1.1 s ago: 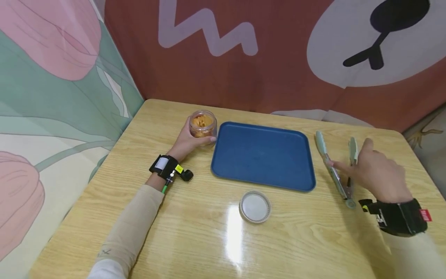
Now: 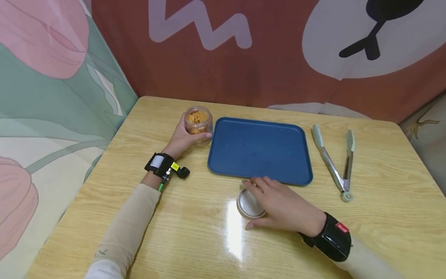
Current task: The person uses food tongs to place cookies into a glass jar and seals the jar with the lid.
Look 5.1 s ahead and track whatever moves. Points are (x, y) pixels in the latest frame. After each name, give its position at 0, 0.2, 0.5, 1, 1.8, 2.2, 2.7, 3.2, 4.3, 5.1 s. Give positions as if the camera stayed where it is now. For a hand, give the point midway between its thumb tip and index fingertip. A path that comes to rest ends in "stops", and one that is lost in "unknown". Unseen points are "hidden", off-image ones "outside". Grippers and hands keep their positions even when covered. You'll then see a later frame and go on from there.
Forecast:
clear jar of cookies: (198, 122) (198, 122) (198, 122) (198, 123) (199, 122) (202, 118) (245, 146) (256, 177) (252, 170) (248, 186)
round white jar lid: (251, 203) (250, 203) (249, 204) (251, 202) (249, 200) (262, 179) (282, 153) (268, 166) (260, 158) (259, 180)
left hand: (204, 121) (203, 121) (203, 121) (203, 121) (204, 121) (210, 118) (253, 149) (267, 177) (266, 170) (264, 192)
right hand: (246, 205) (242, 204) (241, 207) (245, 206) (255, 208) (260, 180) (280, 156) (264, 176) (260, 163) (247, 189)

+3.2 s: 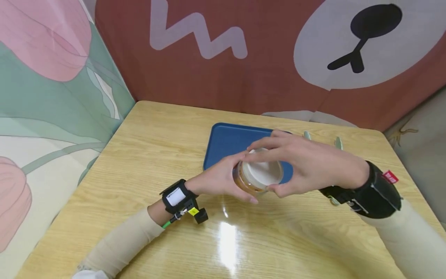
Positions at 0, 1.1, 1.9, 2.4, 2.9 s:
clear jar of cookies: (251, 178) (247, 173) (244, 186) (240, 167) (233, 153)
round white jar lid: (263, 168) (255, 162) (254, 182) (247, 162) (240, 146)
left hand: (262, 178) (261, 173) (259, 192) (252, 171) (242, 153)
right hand: (259, 176) (255, 165) (243, 189) (237, 159) (237, 144)

